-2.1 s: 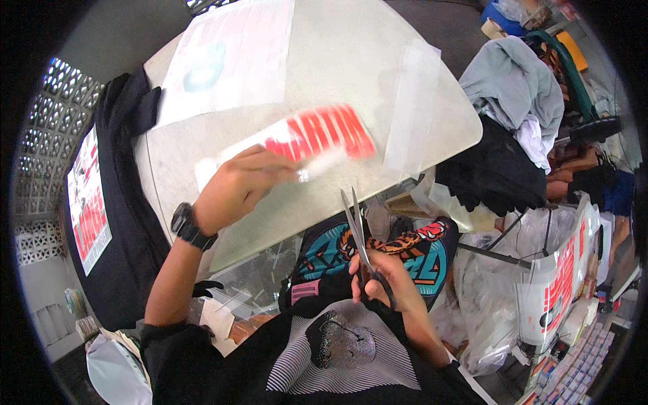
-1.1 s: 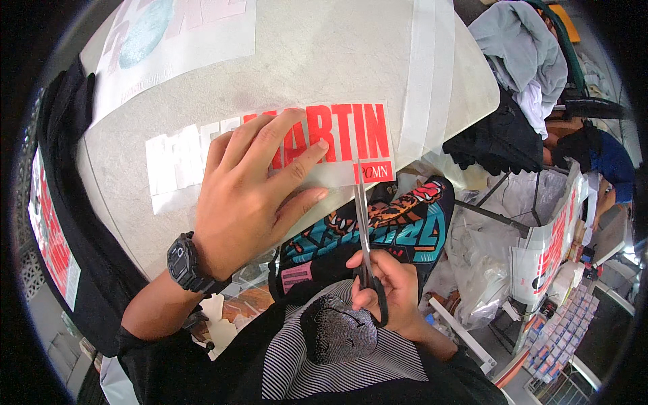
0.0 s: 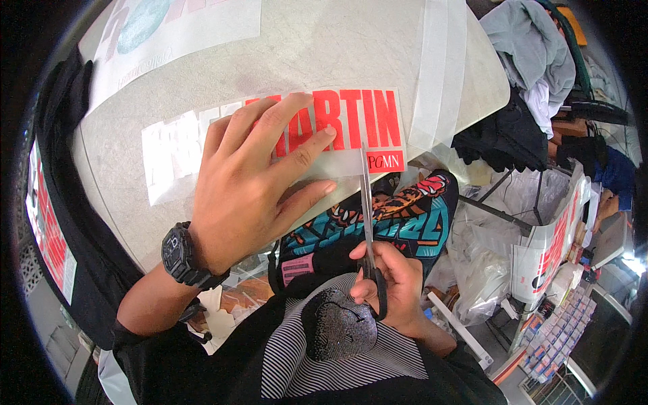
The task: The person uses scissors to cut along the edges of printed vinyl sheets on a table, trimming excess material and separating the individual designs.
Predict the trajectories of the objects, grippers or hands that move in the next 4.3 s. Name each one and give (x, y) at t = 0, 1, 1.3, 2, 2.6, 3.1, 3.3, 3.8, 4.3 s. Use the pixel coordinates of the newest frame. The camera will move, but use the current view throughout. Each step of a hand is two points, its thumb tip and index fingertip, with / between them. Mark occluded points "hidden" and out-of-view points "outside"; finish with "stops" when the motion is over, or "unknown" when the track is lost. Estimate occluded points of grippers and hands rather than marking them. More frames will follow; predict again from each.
black-handled scissors: (369, 238) (369, 234) (368, 233) (414, 249) (472, 259) (462, 283) (454, 254) (452, 245) (449, 237)
narrow #FREEMARTIN vinyl print: (273, 140) (272, 141) (272, 140) (277, 138) (263, 138) (244, 115) (240, 116) hidden (139, 20)
thin clear film offcut: hidden hidden hidden (324, 173) (344, 258) hidden hidden hidden hidden
left hand: (314, 188)/(326, 136) (316, 189)/(326, 136) (316, 186)/(325, 135) (302, 170)/(307, 149) (418, 292)/(431, 264) (180, 136)/(149, 125) (176, 123)/(158, 116) unknown
right hand: (335, 293)/(354, 252) (335, 283)/(356, 249) (333, 284)/(355, 248) (385, 299)/(391, 252) (429, 288)/(443, 259) (463, 277)/(468, 277) (446, 256)/(452, 254) (441, 245)/(447, 242) (439, 243)/(444, 240)

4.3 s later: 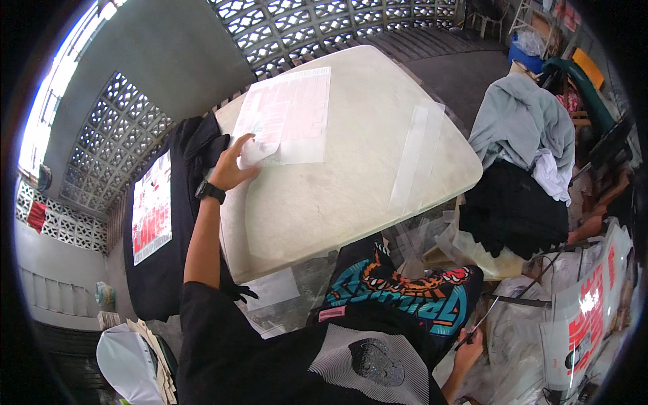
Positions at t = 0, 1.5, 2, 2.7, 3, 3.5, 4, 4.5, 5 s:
black-handled scissors: (476, 326) (472, 325) (469, 325) (461, 324) (443, 338) (399, 381) (435, 367) (427, 359) (419, 350)
narrow #FREEMARTIN vinyl print: (263, 127) (263, 103) (270, 110) hidden hidden hidden hidden hidden hidden
bunch of translucent film strips: (417, 155) (417, 155) (417, 155) (444, 143) (470, 256) hidden hidden hidden hidden
left hand: (257, 161)/(253, 141) (266, 119)/(258, 99) (260, 133)/(250, 125) (417, 176)/(431, 155) (452, 244)/(456, 234) outside/(483, 392) (470, 252)/(475, 248) (451, 394)/(462, 394) (557, 329)/(569, 339)
right hand: (465, 331)/(471, 330) (461, 330)/(469, 327) (460, 330)/(468, 327) (448, 331)/(457, 330) (432, 341)/(435, 340) (410, 376)/(409, 376) (431, 361)/(438, 363) (428, 345)/(441, 343) (415, 356)/(421, 358)

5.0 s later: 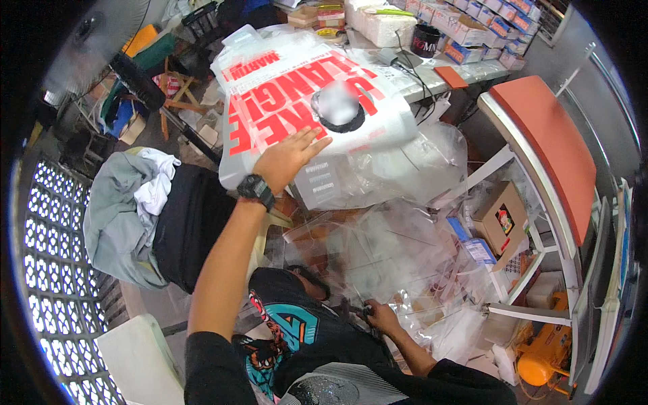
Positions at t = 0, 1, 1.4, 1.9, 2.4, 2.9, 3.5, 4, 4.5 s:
black-handled scissors: (356, 310) (367, 270) (280, 270) (240, 380) outside outside outside outside outside
large JOKE LANG vinyl sheet: (304, 106) (79, 190) (167, 388) outside outside outside outside outside hidden
left hand: (312, 163)/(327, 137) (36, 272)/(36, 252) outside outside outside outside outside outside unknown
right hand: (361, 315)/(367, 304) (361, 283)/(366, 274) (287, 288)/(284, 276) (260, 392)/(248, 386) outside outside outside outside/(231, 401) outside/(218, 399)

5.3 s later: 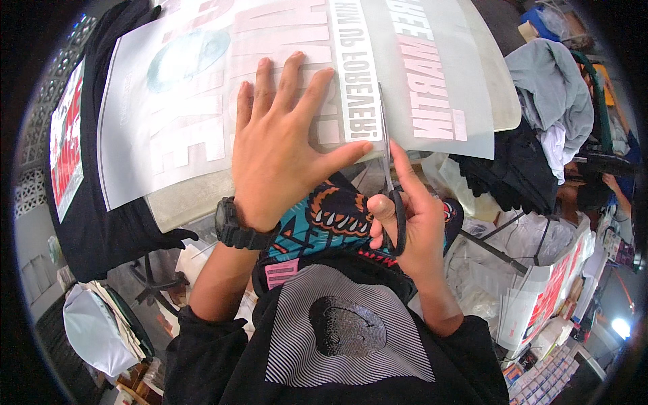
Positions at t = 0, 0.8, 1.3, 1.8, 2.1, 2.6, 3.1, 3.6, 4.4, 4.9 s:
black-handled scissors: (388, 170) (384, 135) (382, 112) (381, 91) (377, 78) (371, 54) (369, 32) (367, 4) outside (436, 10)
large JOKE LANG vinyl sheet: hidden (286, 64) (283, 64) (269, 57) (265, 58) (260, 57) hidden hidden (258, 59) (230, 76)
#FREEMARTIN vinyl piece with wide margins: hidden hidden hidden hidden hidden hidden hidden (432, 61) (465, 19) (452, 20)
right hand: (363, 200)/(390, 146) (364, 146)/(380, 116) (359, 119)/(379, 100) (357, 92)/(374, 77) (353, 74)/(372, 63) (348, 47)/(365, 45) (346, 23)/(364, 26) outside (410, 24)/outside (436, 36)/(454, 20)

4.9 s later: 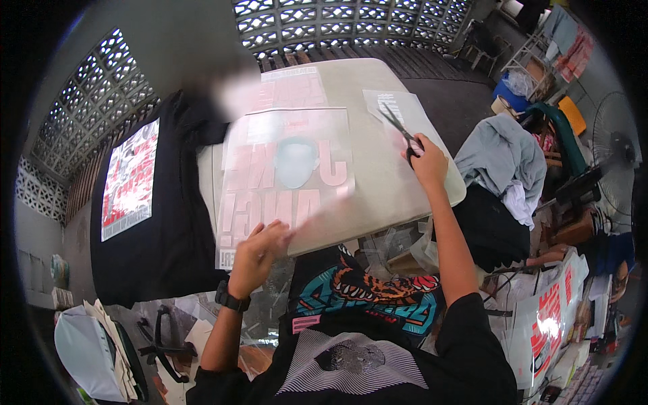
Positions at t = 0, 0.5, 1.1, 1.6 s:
black-handled scissors: (403, 132) (293, 98) (360, 120) (439, 303)
large JOKE LANG vinyl sheet: (287, 182) (136, 134) (210, 42) (325, 93)
#FREEMARTIN vinyl piece with wide margins: (413, 137) (293, 81) (312, 120) hidden
left hand: (276, 249)/(280, 232) (100, 217)/(101, 209) (151, 18)/outside (338, 33)/(355, 33)
right hand: (404, 151)/(416, 136) (306, 116)/(309, 95) (338, 133)/(353, 119) (426, 296)/(430, 292)

